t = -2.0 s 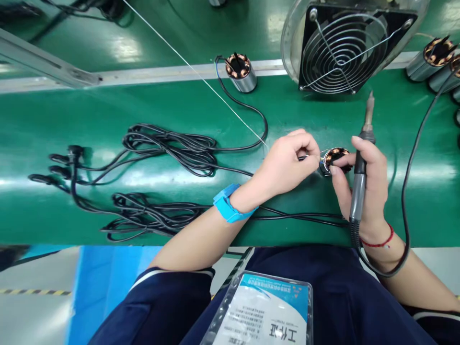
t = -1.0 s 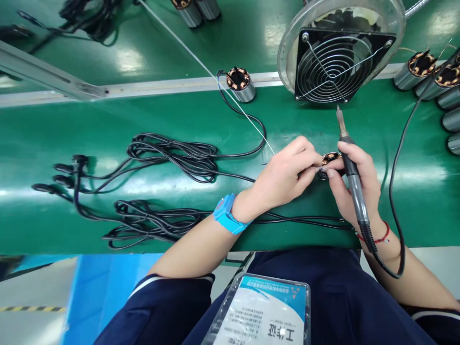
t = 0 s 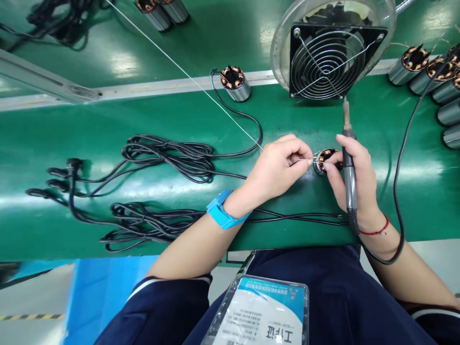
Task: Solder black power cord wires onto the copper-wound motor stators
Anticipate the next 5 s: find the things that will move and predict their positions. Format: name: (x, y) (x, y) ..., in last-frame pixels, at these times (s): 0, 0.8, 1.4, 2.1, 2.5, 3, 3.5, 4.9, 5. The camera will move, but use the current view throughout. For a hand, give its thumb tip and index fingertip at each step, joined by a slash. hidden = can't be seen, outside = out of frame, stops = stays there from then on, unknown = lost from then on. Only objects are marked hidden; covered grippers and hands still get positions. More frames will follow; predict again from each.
soldering iron: (349, 171) (351, 185) (332, 198) (383, 195) (378, 216) (367, 218) (370, 213) (342, 167) (345, 168)
copper-wound motor stator: (324, 161) (329, 172) (316, 184) (347, 174) (326, 163) stops
bundled black power cord: (172, 158) (160, 158) (186, 159) (172, 162) (177, 157) stops
thin silver solder wire: (190, 79) (194, 98) (209, 128) (185, 78) (186, 71) (194, 85) (195, 88) (162, 88) (165, 85)
left hand: (253, 159)/(257, 163) (263, 161)/(256, 165) (249, 163)/(257, 164) (253, 161)/(256, 168) (252, 162)/(260, 169) (251, 163)/(258, 170) (252, 162)/(258, 169) (267, 159)/(262, 161) (271, 159)/(263, 161)
right hand: (275, 163)/(282, 134) (269, 163)/(270, 140) (265, 163)/(265, 140) (284, 171)/(285, 145) (298, 205)/(302, 191) (296, 208)/(296, 199) (299, 205)/(305, 192) (275, 169)/(274, 138) (275, 171)/(277, 139)

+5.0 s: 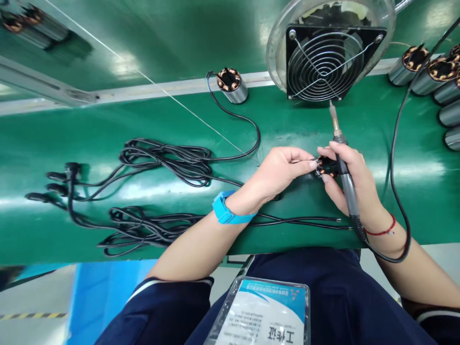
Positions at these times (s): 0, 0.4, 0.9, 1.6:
soldering iron: (345, 172) (345, 173) (357, 173) (382, 166)
copper-wound motor stator: (326, 167) (326, 167) (334, 168) (275, 70)
bundled black power cord: (170, 160) (170, 161) (172, 158) (182, 128)
thin silver solder wire: (160, 88) (159, 88) (162, 63) (193, 66)
left hand: (269, 162)/(261, 164) (262, 157)/(257, 163) (271, 169)/(266, 181) (209, 100)/(186, 77)
right hand: (273, 174)/(275, 143) (270, 167)/(273, 139) (275, 163)/(279, 140) (297, 167)/(303, 144)

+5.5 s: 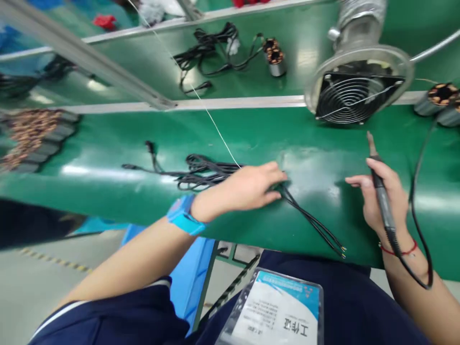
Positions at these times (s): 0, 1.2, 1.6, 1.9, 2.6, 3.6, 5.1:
soldering iron: (380, 192) outside (439, 272) (388, 226) (387, 192) (375, 193) (428, 235)
copper-wound motor stator: hidden outside (382, 238) (380, 217) (368, 186) (361, 190) (416, 203)
bundled black power cord: (208, 172) (246, 200) (246, 206) (201, 191) (201, 191) (201, 191) (208, 194)
thin silver solder wire: (201, 101) (216, 156) (216, 151) (206, 132) (237, 98) (233, 106) (225, 131)
left hand: (221, 190)/(228, 179) (258, 178)/(259, 178) (263, 184)/(257, 190) (265, 158)/(258, 169) (281, 182)/(278, 179) (290, 169)/(283, 175) (278, 193)/(275, 195)
right hand: (309, 179)/(312, 159) (444, 212)/(436, 199) (335, 189)/(330, 175) (293, 179)/(307, 156) (290, 179)/(310, 151) (287, 187)/(302, 156) (338, 173)/(337, 153)

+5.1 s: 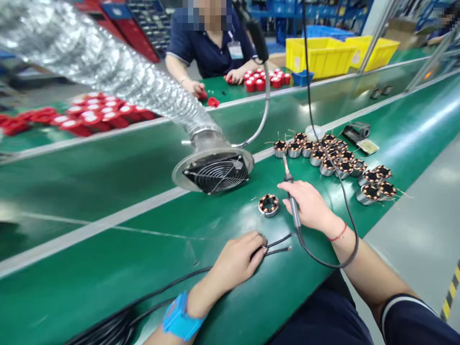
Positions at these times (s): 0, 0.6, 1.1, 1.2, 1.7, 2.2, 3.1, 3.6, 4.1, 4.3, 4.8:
soldering iron: (293, 203) (361, 199) (280, 184) (277, 180) (274, 186) (274, 192) (274, 189) (270, 185) (265, 190) (262, 190) (261, 192)
bundled black power cord: (108, 328) (123, 313) outside outside (65, 340) (77, 331) (93, 323) (79, 332) (90, 321) (86, 320) (77, 320)
thin silver solder wire: (119, 227) (111, 235) (126, 205) (123, 202) (93, 196) (69, 197) (78, 189) (92, 190) (102, 200) stops
left hand: (213, 243)/(214, 247) (210, 235)/(214, 240) (203, 226)/(204, 228) (197, 223)/(200, 222) (200, 223)/(208, 229) (198, 226)/(204, 239) (197, 231)/(204, 239) (207, 204)/(203, 217) (203, 202)/(203, 212) (211, 209)/(206, 221) (213, 215)/(216, 220)
right hand: (236, 198)/(227, 186) (295, 197)/(295, 185) (220, 192)/(217, 180) (219, 192)/(220, 178) (217, 202)/(224, 184) (218, 211)/(221, 188) (215, 212)/(217, 187) (215, 210)/(220, 183) (213, 214)/(218, 185) (215, 215)/(218, 188) (217, 214)/(219, 195)

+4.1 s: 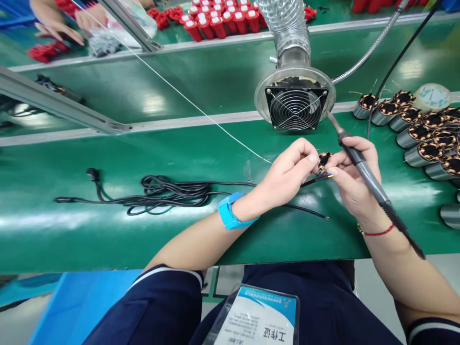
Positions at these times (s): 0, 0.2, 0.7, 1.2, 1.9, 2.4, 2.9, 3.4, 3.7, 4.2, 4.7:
soldering iron: (365, 172) (359, 170) (359, 171) (357, 168) (324, 169) (321, 168) (324, 165) (324, 169) (325, 168) (327, 167) (323, 164)
copper-wound motor stator: (324, 162) (324, 162) (324, 162) (317, 162) (298, 159) (298, 159) (298, 159) (298, 159) (298, 159) (298, 159) (308, 162)
bundled black power cord: (172, 194) (172, 192) (170, 191) (161, 193) (157, 188) (156, 188) (156, 189) (156, 189) (156, 189) (155, 189) (152, 192)
thin silver solder wire: (190, 103) (189, 103) (190, 102) (191, 92) (204, 112) (204, 114) (204, 114) (203, 113) (204, 113) (204, 112) (201, 107)
left hand: (271, 151)/(263, 162) (272, 163)/(262, 172) (273, 170)/(270, 177) (257, 151)/(257, 156) (256, 150)/(255, 156) (255, 149)/(254, 154) stops
right hand: (274, 168)/(293, 141) (273, 171)/(296, 143) (278, 170)/(293, 151) (290, 154)/(296, 131) (286, 167)/(285, 160) (287, 166)/(287, 161) (289, 163)/(290, 150) (289, 166)/(288, 158) (290, 165)/(290, 156) (291, 164)/(292, 155) (270, 162)/(277, 137)

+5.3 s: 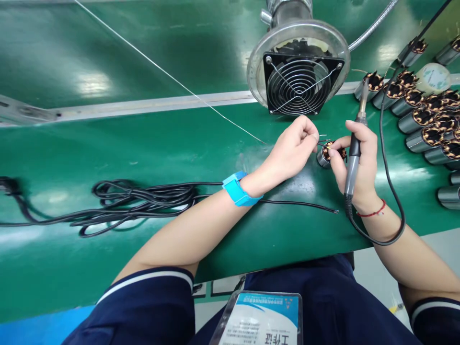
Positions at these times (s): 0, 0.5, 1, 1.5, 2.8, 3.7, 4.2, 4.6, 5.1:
soldering iron: (354, 153) (354, 154) (340, 149) (375, 158) (361, 170) (354, 155) (344, 155) (351, 155) (349, 157)
copper-wound motor stator: (331, 154) (330, 155) (322, 155) (322, 154) (322, 154) (320, 155) (322, 156) stops
bundled black power cord: (137, 203) (139, 203) (140, 202) (146, 202) (150, 202) (149, 202) (147, 204) stops
thin silver solder wire: (180, 84) (187, 84) (191, 86) (187, 98) (189, 104) (187, 101) (180, 93) (214, 80) (205, 85)
left hand: (262, 136)/(265, 138) (262, 146)/(265, 151) (258, 147)/(259, 148) (258, 150)/(259, 152) (259, 149)/(259, 151) (261, 148)/(259, 150) (261, 148)/(263, 151) (271, 148)/(272, 156) (261, 146)/(266, 153)
right hand: (279, 151)/(293, 123) (276, 151)/(295, 122) (273, 146)/(282, 117) (325, 147)/(313, 132) (312, 159)/(297, 160) (300, 143)/(300, 116) (275, 156)/(285, 125) (278, 152)/(294, 121) (275, 156)/(284, 126)

